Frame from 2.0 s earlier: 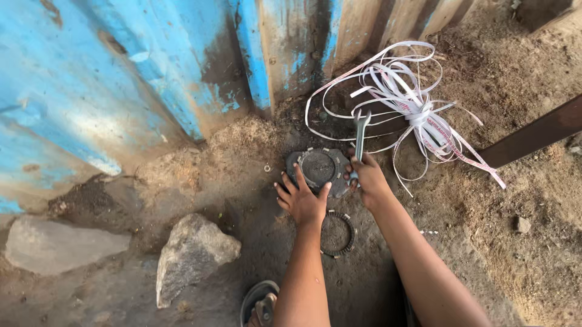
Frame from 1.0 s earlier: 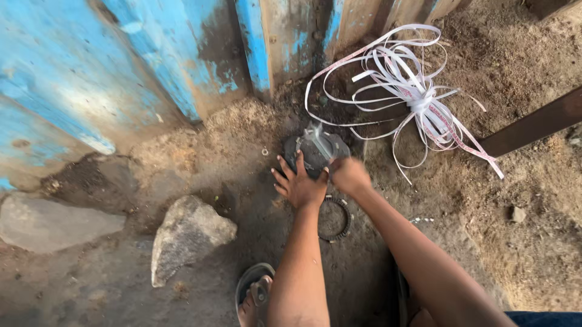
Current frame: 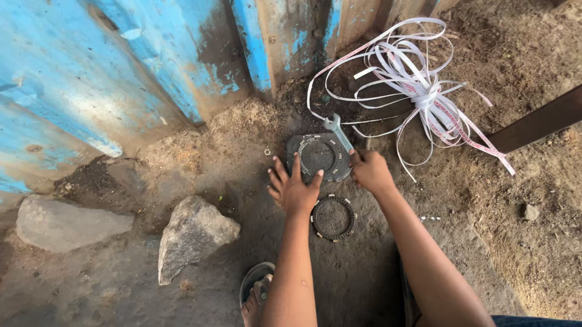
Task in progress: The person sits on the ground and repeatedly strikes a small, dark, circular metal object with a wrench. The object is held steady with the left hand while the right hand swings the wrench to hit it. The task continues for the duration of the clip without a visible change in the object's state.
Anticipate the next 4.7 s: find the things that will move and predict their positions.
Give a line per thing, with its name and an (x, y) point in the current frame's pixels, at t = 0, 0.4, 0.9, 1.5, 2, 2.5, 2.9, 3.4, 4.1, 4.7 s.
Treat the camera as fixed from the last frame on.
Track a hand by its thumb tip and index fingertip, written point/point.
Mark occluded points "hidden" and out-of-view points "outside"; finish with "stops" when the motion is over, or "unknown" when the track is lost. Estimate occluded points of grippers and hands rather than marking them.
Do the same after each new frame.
silver open-end wrench: (346, 143) (325, 156) (337, 138) (325, 158) (337, 135) (328, 151) (320, 165) (333, 125) (329, 130) (322, 156)
right hand: (350, 150)/(351, 165) (339, 164)/(339, 165) (341, 150)/(346, 160) (332, 164)/(340, 175) (342, 149)/(348, 157) (334, 160)/(339, 170) (326, 162)/(334, 170) (337, 142)/(340, 151) (334, 146)/(339, 157) (326, 159)/(337, 171)

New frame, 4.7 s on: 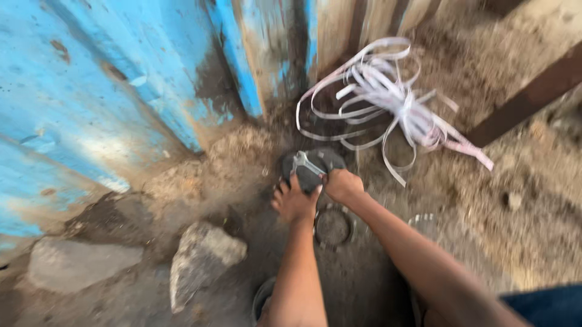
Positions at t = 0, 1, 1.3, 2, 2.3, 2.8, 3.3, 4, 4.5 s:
silver open-end wrench: (316, 171) (324, 158) (319, 128) (323, 155) (316, 165) (317, 173) (316, 170) (322, 163) (322, 145)
right hand: (320, 173)/(332, 183) (319, 173)/(330, 174) (324, 147)/(328, 157) (327, 171)/(334, 181) (319, 176)/(330, 182) (319, 177)/(334, 185) (319, 177)/(332, 180) (327, 173)/(330, 174) (328, 158)/(333, 168)

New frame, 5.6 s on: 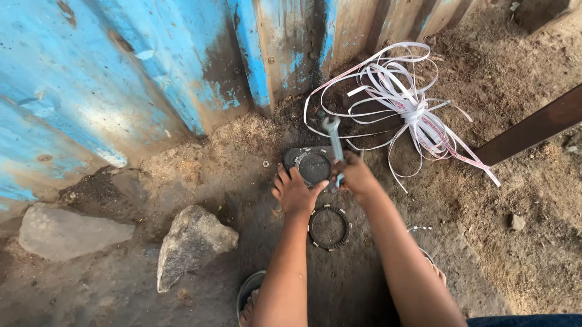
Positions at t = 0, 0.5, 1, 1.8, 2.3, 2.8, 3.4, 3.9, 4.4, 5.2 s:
silver open-end wrench: (336, 150) (337, 153) (318, 169) (321, 141) (378, 130) (431, 92) (374, 117) (349, 172) (345, 185) (342, 186)
left hand: (325, 185)/(295, 170) (320, 187)/(298, 168) (320, 187)/(297, 170) (319, 186)/(296, 168) (313, 177)/(285, 159) (204, 122)/(190, 111) (275, 83)/(275, 84) (305, 191)/(293, 172) (312, 195)/(293, 171) (319, 201)/(295, 163)
right hand: (335, 161)/(331, 162) (334, 174)/(335, 179) (323, 173)/(334, 178) (325, 162)/(330, 171) (376, 137)/(363, 154) (414, 103)/(400, 116) (369, 130)/(360, 142) (353, 186)/(358, 196) (350, 199)/(357, 205) (347, 197)/(352, 203)

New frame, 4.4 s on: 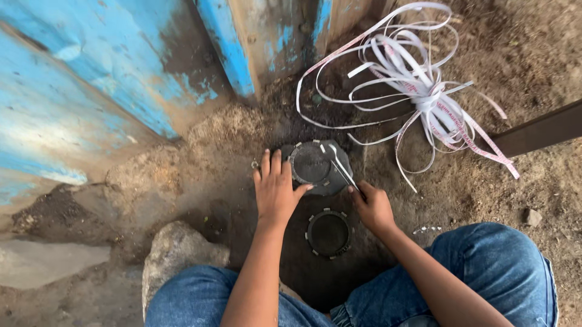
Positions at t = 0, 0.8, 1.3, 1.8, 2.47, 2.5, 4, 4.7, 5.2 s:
silver open-end wrench: (345, 174) (341, 176) (358, 157) (354, 154) (362, 171) (361, 171) (387, 152) (369, 155) (345, 161)
dark toothed clutch plate ring: (311, 163) (311, 168) (313, 166) (320, 161) (313, 155) (311, 155) (310, 153) stops
left hand: (309, 189)/(286, 162) (317, 195)/(289, 155) (316, 196)/(292, 154) (317, 187)/(310, 144) (321, 183)/(298, 130) (321, 184)/(299, 129) (322, 176)/(295, 129) stops
right hand: (350, 189)/(358, 196) (347, 188)/(352, 193) (362, 172)/(365, 178) (359, 168)/(363, 171) (374, 182)/(377, 181) (373, 181)/(375, 179) (375, 163)/(376, 178) (370, 163)/(373, 175) (354, 172)/(368, 179)

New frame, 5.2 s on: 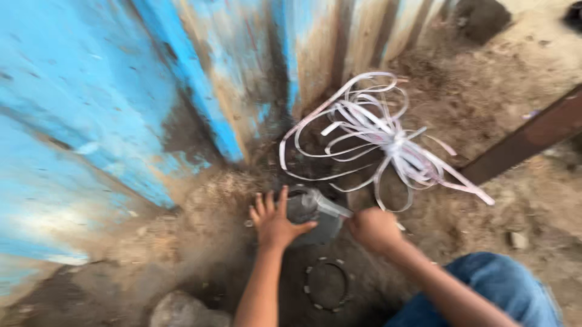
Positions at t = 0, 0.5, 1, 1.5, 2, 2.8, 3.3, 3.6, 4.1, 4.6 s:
silver open-end wrench: (335, 210) (341, 207) (338, 209) (355, 206) (338, 214) (357, 206) (340, 214) (337, 223) (334, 204) (338, 218)
right hand: (345, 219)/(359, 224) (351, 215)/(362, 224) (347, 220)/(356, 224) (356, 213)/(362, 224) (348, 223)/(363, 231) (360, 211)/(360, 221) (352, 221)/(356, 222) (347, 227)/(350, 229) (350, 227)/(357, 231) (353, 222)/(356, 229)

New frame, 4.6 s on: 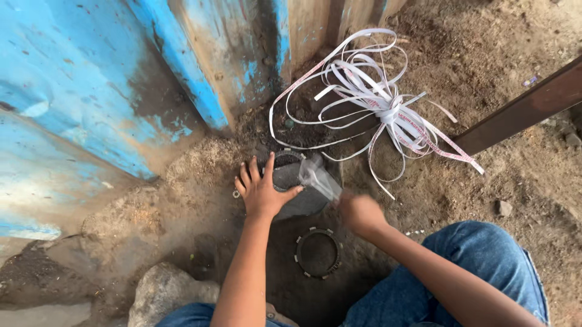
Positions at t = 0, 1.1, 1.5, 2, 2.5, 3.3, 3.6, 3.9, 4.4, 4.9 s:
silver open-end wrench: (328, 187) (324, 184) (324, 175) (345, 170) (328, 180) (350, 142) (348, 162) (342, 166) (346, 157) (337, 166)
left hand: (301, 191)/(271, 153) (302, 192)/(271, 153) (301, 189)/(270, 152) (302, 190)/(270, 154) (301, 188)/(272, 154) (302, 190)/(271, 156) (294, 185)/(271, 158) (280, 179)/(266, 159) (276, 184)/(255, 163) (291, 199)/(264, 165)
right hand: (344, 190)/(347, 197) (335, 189)/(346, 193) (336, 194)/(346, 202) (346, 183)/(349, 194) (339, 189)/(351, 193) (350, 168)/(357, 179) (349, 176)/(353, 191) (345, 176)/(346, 191) (349, 168)/(346, 182) (341, 177)/(344, 189)

